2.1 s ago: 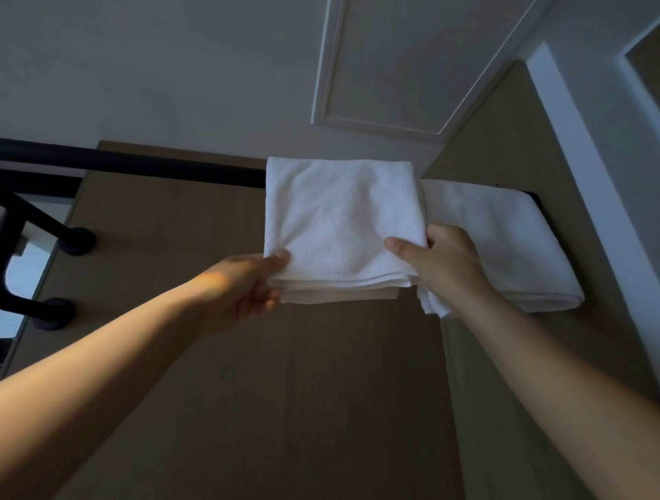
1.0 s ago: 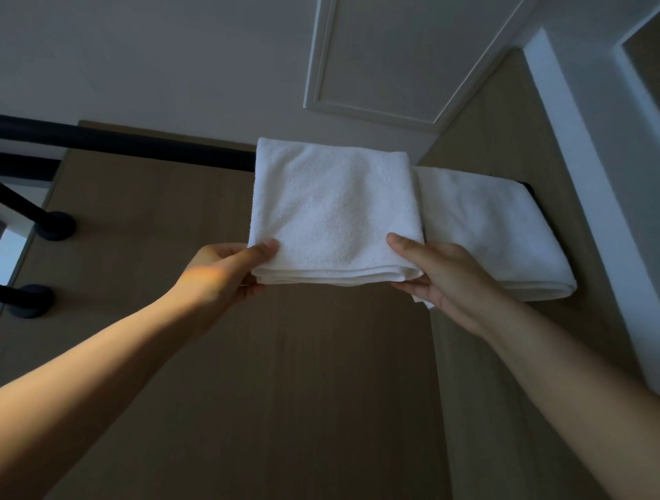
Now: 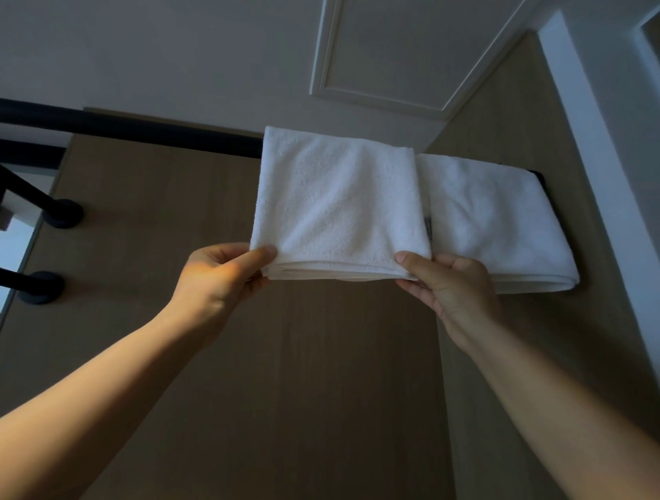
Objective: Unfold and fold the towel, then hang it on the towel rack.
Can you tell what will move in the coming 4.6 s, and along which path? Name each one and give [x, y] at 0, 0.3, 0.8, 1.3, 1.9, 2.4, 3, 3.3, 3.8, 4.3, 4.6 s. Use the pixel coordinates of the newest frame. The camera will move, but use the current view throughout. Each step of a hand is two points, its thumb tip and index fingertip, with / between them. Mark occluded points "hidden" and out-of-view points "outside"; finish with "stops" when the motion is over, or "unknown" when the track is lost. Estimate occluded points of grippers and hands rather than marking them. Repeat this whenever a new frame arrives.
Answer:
left hand: [274, 249]/[277, 257] [271, 248]/[269, 246] [287, 249]/[284, 250] [278, 441]/[268, 408] outside unknown
right hand: [396, 255]/[399, 261] [399, 259]/[414, 251] [413, 257]/[439, 265] [379, 435]/[388, 422] outside unknown

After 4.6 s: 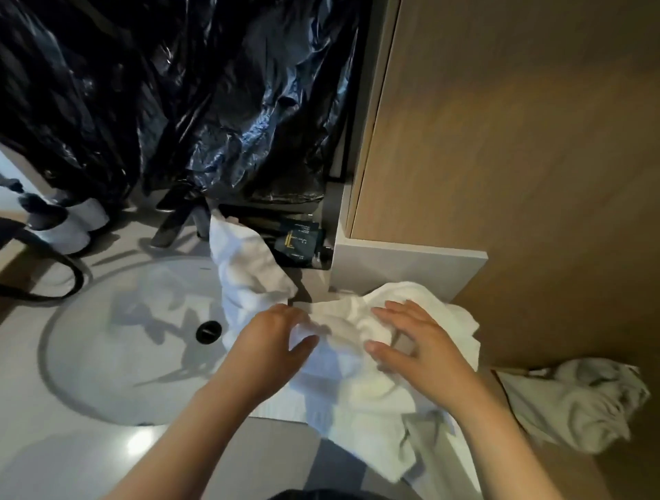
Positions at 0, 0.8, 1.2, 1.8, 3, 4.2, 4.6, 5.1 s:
white hand towel: [356, 356] [372, 345] [361, 344] [405, 328] [392, 336] [404, 315] [383, 314] [376, 330]
left hand: [317, 331]/[313, 318] [323, 314]/[315, 319] [333, 288]/[341, 292] [350, 330]/[323, 346] [336, 309]/[317, 321] [343, 295]/[341, 298] [355, 236]/[351, 255] [388, 276]/[388, 274]
right hand: [366, 343]/[369, 309] [368, 390]/[380, 392] [381, 326]/[382, 289] [478, 267]/[468, 289] [475, 288]/[462, 280] [489, 243]/[491, 253] [437, 279]/[461, 205] [414, 264]/[398, 258]

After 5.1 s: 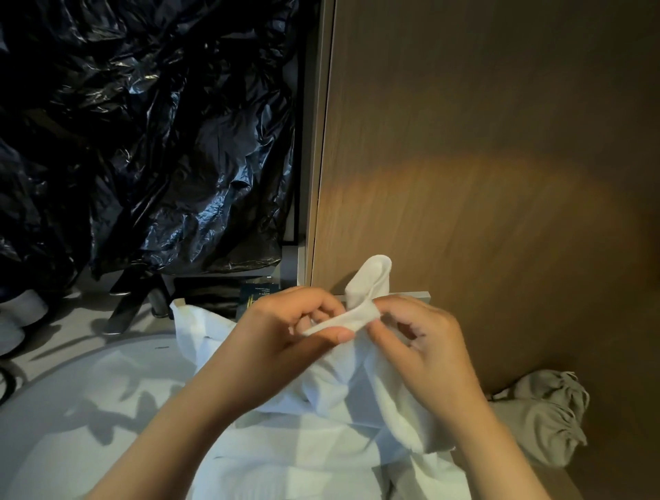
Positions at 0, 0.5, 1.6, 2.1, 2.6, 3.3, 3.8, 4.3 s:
white hand towel: [345, 381] [351, 361] [428, 209] [352, 353] [359, 401] [349, 411] [342, 417] [343, 416]
left hand: [347, 330]/[347, 328] [288, 298]/[287, 319] [301, 39]/[319, 83] [313, 242]/[314, 260] [332, 312]/[343, 333] [310, 322]/[313, 356] [319, 328]/[338, 344] [324, 333]/[333, 346]
right hand: [367, 316]/[354, 312] [412, 304]/[426, 248] [525, 6]/[496, 62] [434, 288]/[436, 268] [361, 336]/[368, 295] [379, 317]/[369, 312] [344, 323]/[339, 318] [339, 329]/[336, 321]

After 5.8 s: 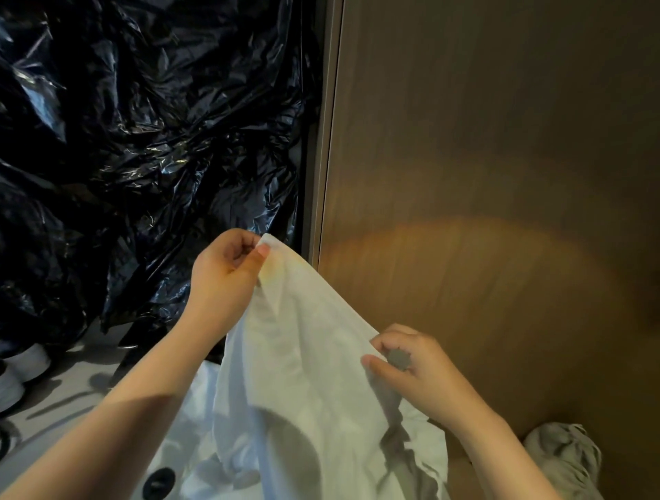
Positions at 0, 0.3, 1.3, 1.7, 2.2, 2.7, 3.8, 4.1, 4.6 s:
white hand towel: [315, 387] [316, 374] [322, 357] [353, 299] [348, 285] [338, 312] [378, 375] [379, 380] [396, 348]
left hand: [262, 244]/[266, 247] [250, 238]/[253, 244] [230, 223]/[231, 228] [224, 169]/[228, 177] [212, 152]/[216, 162] [247, 175]/[249, 182] [348, 336]/[348, 328] [336, 361]/[336, 372] [317, 372]/[322, 375]
right hand: [362, 355]/[371, 366] [386, 328]/[389, 353] [438, 321]/[433, 334] [487, 203]/[484, 210] [500, 168]/[496, 179] [483, 224]/[480, 226] [393, 294]/[386, 309] [390, 296]/[382, 299] [436, 241]/[427, 241]

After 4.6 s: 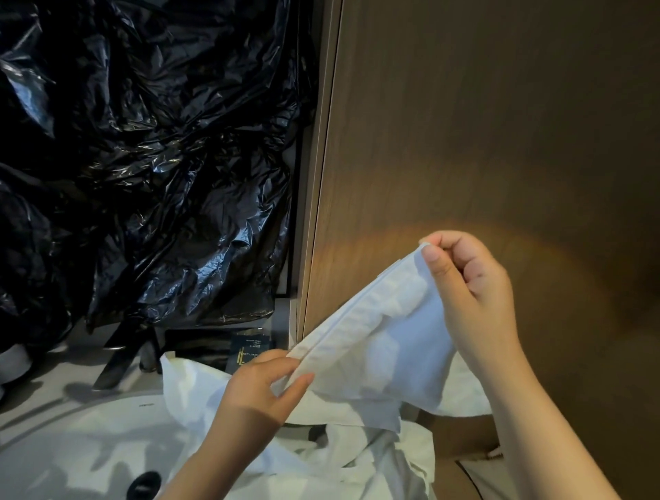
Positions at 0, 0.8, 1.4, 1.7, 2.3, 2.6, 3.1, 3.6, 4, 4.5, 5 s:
white hand towel: [387, 350] [375, 317] [369, 330] [363, 344] [356, 349] [360, 362] [353, 354] [347, 355] [365, 360] [364, 361] [355, 361]
left hand: [308, 374]/[313, 377] [234, 272]/[236, 278] [234, 229]/[239, 236] [243, 264]/[242, 243] [257, 260]/[257, 249] [254, 304]/[245, 293] [260, 259]/[247, 270] [286, 234]/[278, 253] [382, 235]/[366, 245] [356, 271]/[344, 262] [342, 265]/[336, 259]
right hand: [427, 246]/[419, 246] [495, 188]/[484, 190] [522, 201]/[510, 204] [515, 222]/[505, 225] [502, 255]/[497, 256] [498, 268]/[493, 271] [502, 266]/[496, 268] [479, 274]/[485, 268] [380, 269]/[367, 266] [404, 253]/[397, 271] [396, 257]/[375, 261]

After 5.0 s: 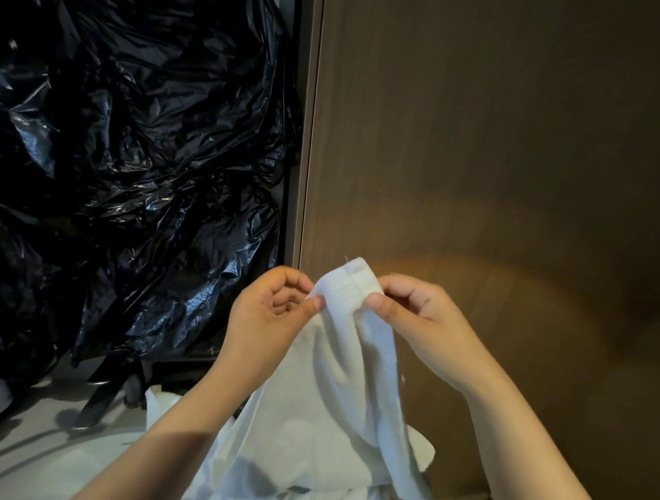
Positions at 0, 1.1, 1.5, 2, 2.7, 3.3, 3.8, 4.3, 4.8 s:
white hand towel: [330, 397] [409, 347] [378, 323] [364, 352] [365, 363] [360, 354] [339, 361] [329, 372] [332, 379]
left hand: [320, 299]/[314, 294] [264, 337]/[262, 349] [231, 240]/[228, 233] [211, 217]/[207, 218] [239, 217]/[241, 222] [259, 211]/[259, 219] [332, 262]/[324, 256] [332, 273]/[334, 270] [345, 283]/[356, 278]
right hand: [368, 294]/[349, 296] [501, 197]/[486, 220] [542, 205]/[523, 226] [546, 231]/[539, 239] [523, 243]/[512, 258] [503, 248]/[496, 269] [394, 272]/[420, 240] [360, 313]/[353, 286] [356, 295]/[359, 289]

